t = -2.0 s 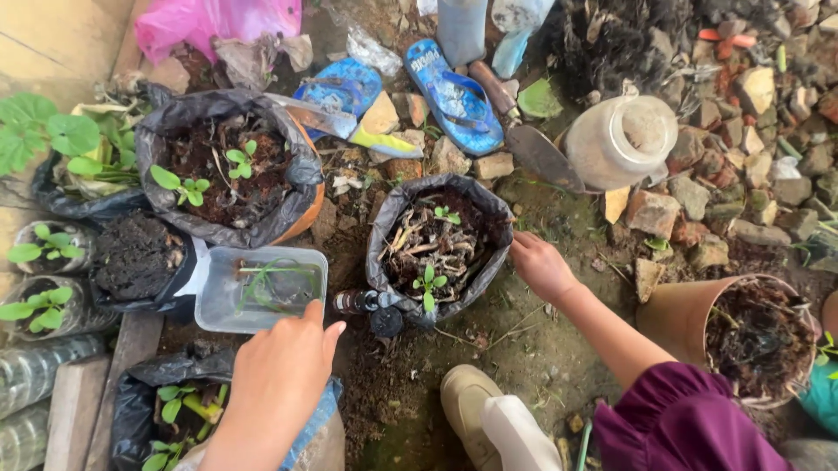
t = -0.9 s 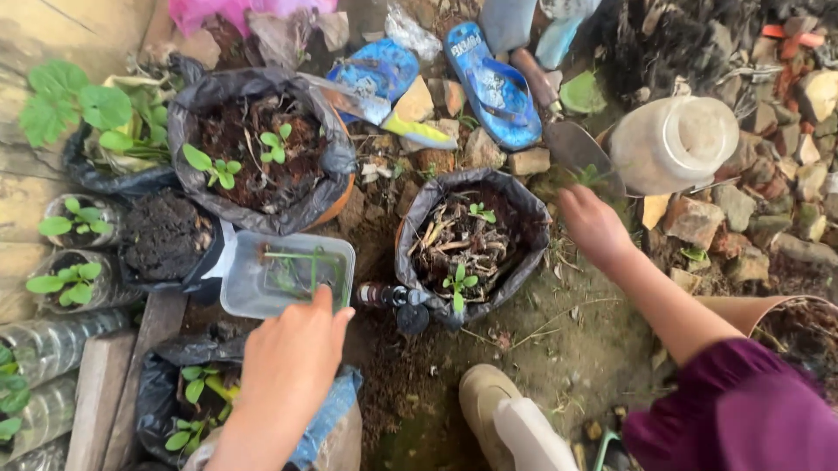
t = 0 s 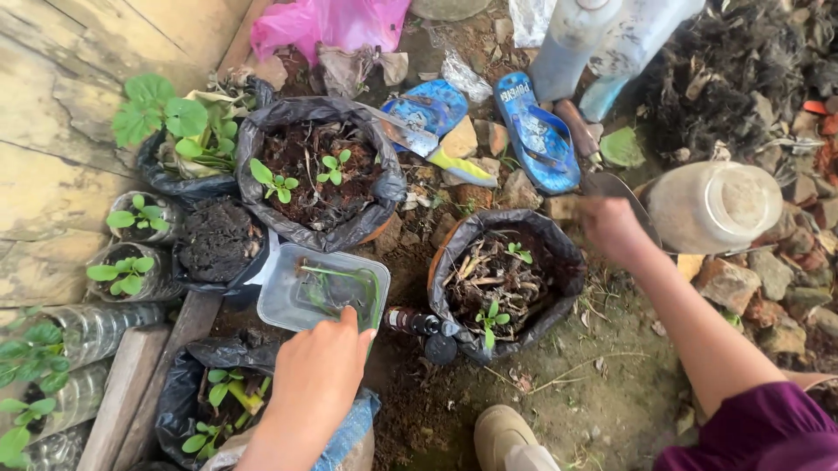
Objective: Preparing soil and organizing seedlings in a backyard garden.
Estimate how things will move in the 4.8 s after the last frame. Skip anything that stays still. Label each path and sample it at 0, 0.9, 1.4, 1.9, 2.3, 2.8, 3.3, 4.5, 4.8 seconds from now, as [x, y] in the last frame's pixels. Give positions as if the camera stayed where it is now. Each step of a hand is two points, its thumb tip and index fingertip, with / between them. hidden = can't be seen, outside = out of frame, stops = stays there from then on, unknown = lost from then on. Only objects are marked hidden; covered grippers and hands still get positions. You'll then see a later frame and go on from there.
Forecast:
clear plastic container: [322, 290] [322, 290] [322, 290] [305, 302] [300, 299] stops
broad green leaf piece: [622, 147] [622, 147] [622, 137] [474, 201] [304, 292] stops
left hand: [370, 335]/[346, 325] [370, 324]/[341, 316] [350, 322]/[325, 309] [306, 311]/[315, 294] [258, 314]/[261, 301] [331, 313]/[336, 281] [374, 303]/[372, 271] [313, 296]/[307, 288] [346, 332]/[342, 308]
right hand: [583, 215]/[574, 212] [543, 116]/[536, 108] [614, 161]/[641, 149] [501, 203]/[493, 198] [326, 309]/[307, 272] [389, 269]/[367, 267] [365, 288]/[360, 283] [373, 296]/[369, 301] [377, 289]/[377, 285]

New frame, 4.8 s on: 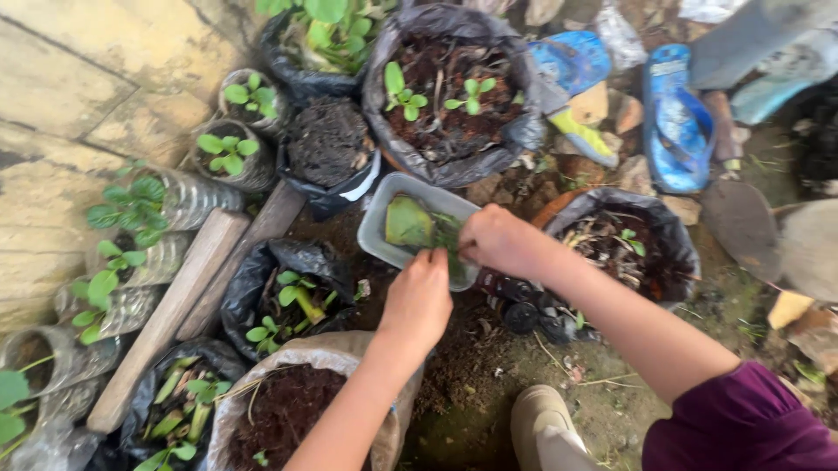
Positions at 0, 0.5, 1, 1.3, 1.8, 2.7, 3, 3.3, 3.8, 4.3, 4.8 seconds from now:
black-lined pot with seedlings and dry mulch: [618, 259] [618, 259] [616, 268] [601, 256] [576, 223] [575, 215] [572, 207] [580, 203] stops
maroon pump bottle: [498, 285] [498, 285] [498, 285] [498, 285] [498, 285] [498, 285] [498, 285] [498, 285] [510, 308] [512, 296] [534, 313]
dark bottle with yellow label: [520, 317] [520, 317] [520, 317] [520, 317] [520, 317] [520, 317] [520, 317] [520, 317] [542, 325] [587, 308] [612, 289]
left hand: [436, 280]/[438, 255] [530, 272]/[525, 263] [545, 245]/[536, 250] [525, 230]/[521, 238] [510, 189]/[501, 198] [492, 188]/[487, 195] [487, 198]/[486, 204] [494, 204]/[491, 202] [481, 309]/[492, 289] [508, 318]/[513, 284] [543, 337]/[522, 311]
right hand: [475, 247]/[475, 244] [704, 260]/[716, 266] [678, 269]/[658, 274] [668, 262]/[646, 263] [645, 226]/[618, 230] [649, 237]/[595, 232] [650, 215]/[595, 212] [672, 213]/[615, 203] [512, 343]/[529, 295] [574, 324]/[586, 294] [590, 303]/[615, 274]

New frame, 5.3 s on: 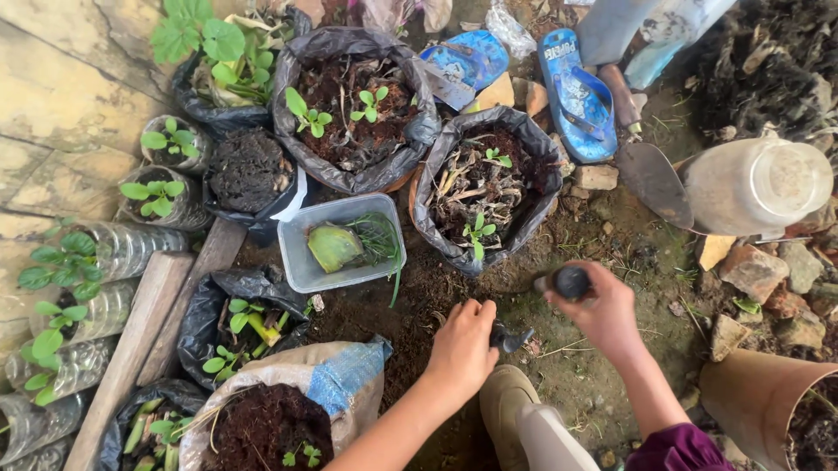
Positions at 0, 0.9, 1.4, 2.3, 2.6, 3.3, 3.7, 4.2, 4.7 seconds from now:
dark bottle with yellow label: [566, 283] [523, 316] stops
left hand: [492, 352]/[485, 317] [502, 342]/[499, 362] [525, 363]/[509, 367] [522, 370]/[508, 368] [524, 366]/[511, 364] [520, 361]/[508, 356] [521, 359]/[508, 353] [521, 355]/[506, 349] [518, 354]/[503, 345]
right hand: [550, 296]/[566, 268] [582, 299]/[578, 288] [603, 265]/[602, 261] [604, 257]/[599, 249] [685, 282]/[682, 267] [667, 272]/[667, 270] [684, 284]/[703, 273] [673, 286]/[676, 281] [640, 282]/[644, 281]

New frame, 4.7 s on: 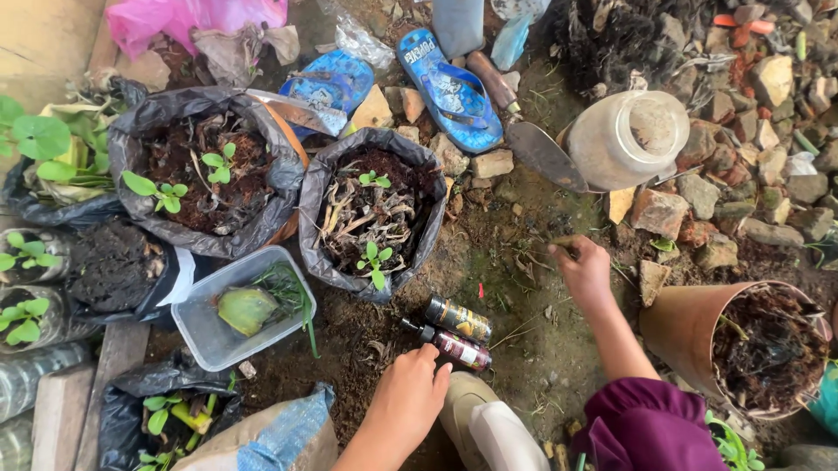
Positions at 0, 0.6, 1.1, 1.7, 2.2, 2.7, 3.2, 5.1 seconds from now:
thin dry twig: [515, 331] [515, 331] [499, 315] [449, 293] [377, 261] hidden hidden hidden
left hand: [447, 368]/[433, 363] [445, 368]/[431, 362] [444, 370]/[428, 366] [428, 365]/[411, 362] [398, 384]/[384, 386] [281, 368]/[240, 350] [278, 329]/[255, 349] unknown
right hand: [554, 253]/[558, 251] [527, 298]/[529, 290] [511, 312]/[502, 301] [519, 351]/[502, 334] [387, 286]/[376, 279] [257, 337]/[219, 331] [416, 193]/[406, 159] outside

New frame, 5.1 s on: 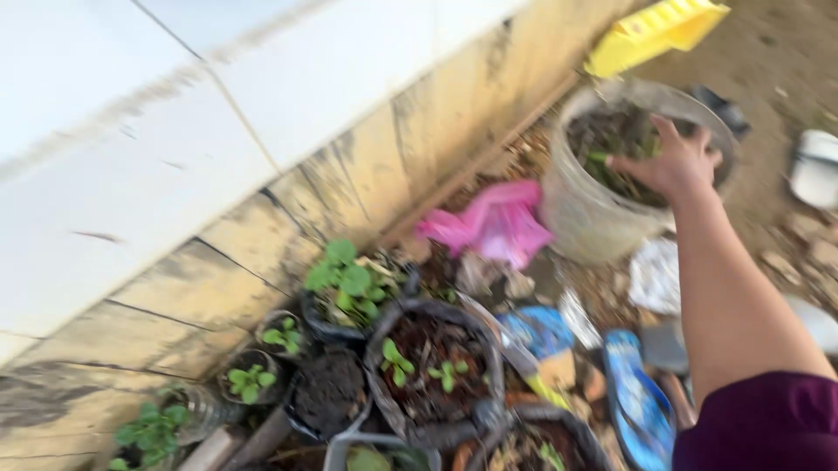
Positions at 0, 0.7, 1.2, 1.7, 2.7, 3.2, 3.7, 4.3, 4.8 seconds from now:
bunch of green and dry plant stalks: [622, 150] [654, 131] [730, 106] [594, 389] outside outside outside outside outside
right hand: [612, 165]/[656, 118] [660, 122]/[677, 115] [752, 101]/[801, 81] [544, 359]/[555, 277] outside outside/[406, 467] outside outside/[418, 458] outside

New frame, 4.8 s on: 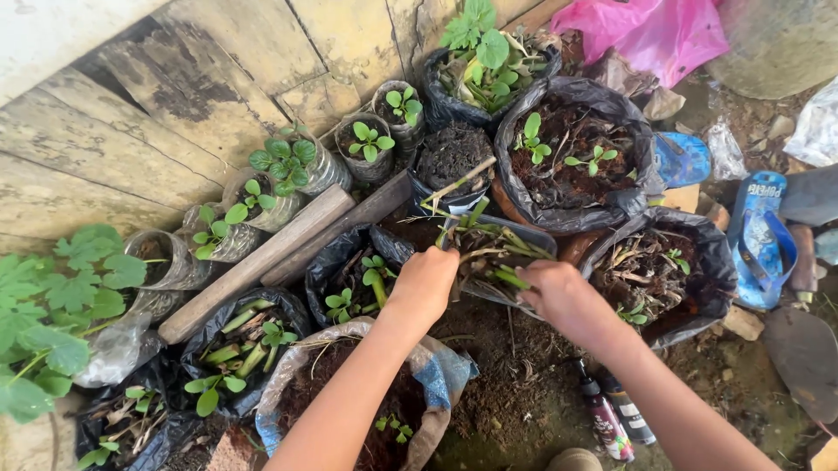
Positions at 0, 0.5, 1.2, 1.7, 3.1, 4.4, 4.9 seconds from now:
bunch of green and dry plant stalks: [495, 253] [495, 257] [498, 257] [489, 252] [505, 269] stops
left hand: [437, 275]/[448, 262] [454, 278]/[464, 261] [455, 282]/[456, 276] [449, 240]/[426, 228] [454, 260]/[466, 230] [484, 327]/[489, 243] [480, 305]/[496, 245]
right hand: [521, 296]/[519, 275] [527, 293]/[516, 282] [524, 292]/[529, 273] [506, 285]/[511, 258] [539, 268]/[533, 257] [546, 310]/[538, 309] [525, 302]/[518, 297]

